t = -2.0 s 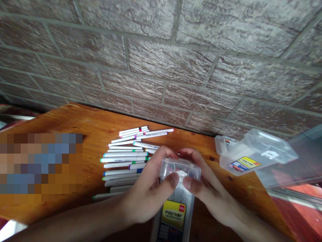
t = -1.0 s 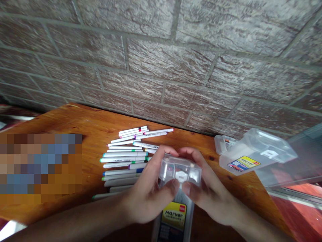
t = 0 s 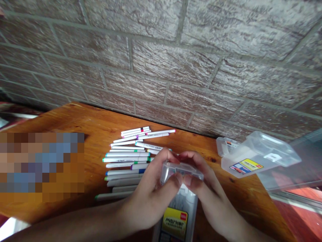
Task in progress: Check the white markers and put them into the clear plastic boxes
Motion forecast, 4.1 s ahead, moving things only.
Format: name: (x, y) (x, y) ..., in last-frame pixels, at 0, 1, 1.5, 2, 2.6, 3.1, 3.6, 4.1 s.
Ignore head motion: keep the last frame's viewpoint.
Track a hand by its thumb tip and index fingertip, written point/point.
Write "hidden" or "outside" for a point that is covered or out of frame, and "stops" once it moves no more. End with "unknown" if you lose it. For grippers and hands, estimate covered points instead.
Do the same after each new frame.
clear plastic box with markers: (178, 207) (178, 207) (179, 207) (180, 207) (180, 206) (180, 206) (180, 206) (179, 199)
left hand: (183, 172)/(178, 170) (183, 168)/(178, 168) (186, 168)/(180, 168) (188, 176)/(181, 168) (186, 172)/(181, 169) (186, 180)/(180, 169) (186, 183)/(180, 168) (186, 168)/(180, 159)
right hand: (181, 171)/(181, 162) (183, 170)/(182, 160) (182, 171)/(182, 158) (182, 179)/(183, 157) (184, 174)/(182, 158) (184, 180)/(182, 159) (183, 184)/(182, 160) (181, 170)/(182, 156)

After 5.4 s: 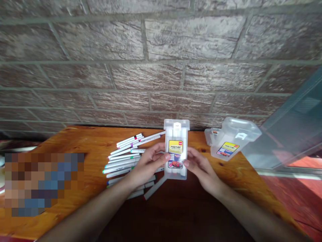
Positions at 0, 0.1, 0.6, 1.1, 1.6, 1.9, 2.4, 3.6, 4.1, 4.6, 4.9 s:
left hand: (173, 155)/(176, 149) (172, 155)/(175, 149) (172, 161)/(174, 148) (172, 161)/(174, 149) (172, 161)/(174, 150) (171, 159)/(172, 149) (171, 156)/(171, 149) (175, 162)/(169, 149) (173, 157)/(173, 149) (171, 159)/(176, 145) (171, 157)/(174, 144)
right hand: (184, 159)/(178, 149) (183, 160)/(178, 149) (185, 163)/(180, 151) (184, 166)/(180, 151) (185, 164)/(180, 150) (186, 163)/(179, 148) (184, 163)/(177, 147) (175, 175)/(177, 148) (176, 177)/(179, 150) (181, 188)/(176, 151) (180, 178)/(177, 149)

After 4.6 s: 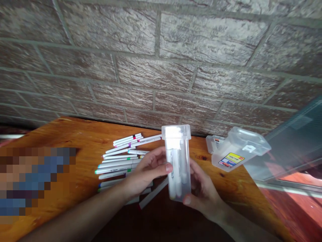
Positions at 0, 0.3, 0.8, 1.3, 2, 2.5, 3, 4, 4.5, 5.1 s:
clear plastic box with markers: (178, 162) (178, 160) (179, 160) (178, 160) (181, 159) (177, 160) (182, 159) (181, 155) stops
left hand: (176, 167)/(181, 151) (175, 164)/(178, 149) (176, 165)/(178, 151) (176, 165)/(176, 152) (173, 159)/(176, 150) (175, 166)/(177, 151) (177, 167)/(176, 151) (174, 164)/(174, 146) (173, 163)/(173, 146) (173, 160)/(173, 146)
right hand: (185, 202)/(179, 157) (183, 189)/(181, 155) (184, 186)/(181, 157) (184, 185)/(182, 155) (191, 181)/(183, 157) (192, 173)/(181, 159) (183, 181)/(178, 160) (184, 180)/(184, 153) (187, 180)/(185, 154) (184, 177)/(188, 161)

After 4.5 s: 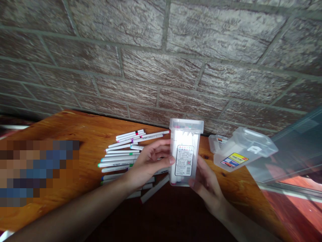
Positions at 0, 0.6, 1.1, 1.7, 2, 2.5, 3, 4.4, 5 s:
clear plastic box with markers: (184, 153) (183, 151) (182, 151) (182, 152) (183, 153) (185, 155) (186, 162) stops
left hand: (177, 161)/(177, 143) (176, 157)/(176, 144) (177, 157)/(176, 144) (178, 160)/(174, 146) (179, 164)/(175, 148) (179, 163)/(177, 152) (183, 175)/(183, 154) (184, 173)/(182, 159) (188, 177)/(183, 160)
right hand: (190, 178)/(189, 152) (187, 175)/(191, 158) (188, 175)/(191, 159) (178, 182)/(189, 157) (175, 185)/(188, 155) (186, 182)/(186, 156) (194, 192)/(180, 158) (194, 174)/(188, 154) (190, 145)/(186, 143)

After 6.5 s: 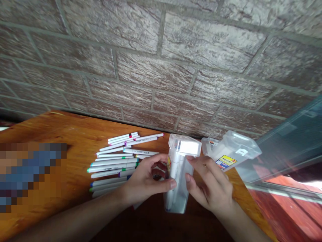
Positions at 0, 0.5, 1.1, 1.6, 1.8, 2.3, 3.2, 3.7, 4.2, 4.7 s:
clear plastic box with markers: (180, 173) (181, 173) (172, 156) (175, 158) (179, 157) (192, 113) (212, 82) (210, 107) (203, 128) (201, 131)
left hand: (180, 186)/(177, 167) (180, 185)/(177, 166) (170, 164)/(171, 149) (173, 165)/(168, 153) (175, 160)/(174, 149) (193, 108)/(188, 120) (212, 74)/(205, 91) (208, 116)/(204, 103) (198, 137)/(197, 125) (198, 140)/(196, 128)
right hand: (188, 174)/(187, 156) (187, 174)/(194, 159) (174, 179)/(177, 152) (169, 181)/(173, 157) (177, 176)/(176, 156) (202, 124)/(189, 119) (219, 95)/(206, 92) (224, 92)/(227, 74) (213, 126)/(205, 116) (209, 129)/(204, 120)

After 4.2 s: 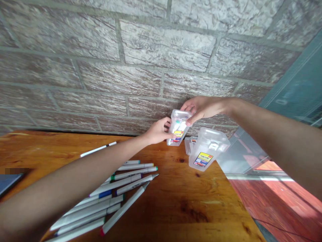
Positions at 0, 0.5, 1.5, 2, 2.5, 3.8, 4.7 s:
empty clear plastic box: (207, 149) (207, 149) (207, 149) (207, 149) (207, 149) (207, 149) (189, 166)
left hand: (176, 138)/(174, 126) (177, 141)/(175, 129) (174, 141)/(170, 129) (142, 188)/(126, 205) (129, 182)/(116, 195) (138, 198)/(125, 213) (141, 200)/(136, 203)
right hand: (186, 125)/(179, 116) (184, 128)/(180, 120) (190, 118)/(186, 105) (227, 182)/(225, 185) (145, 170)/(146, 160) (207, 145)/(210, 139) (200, 148)/(199, 136)

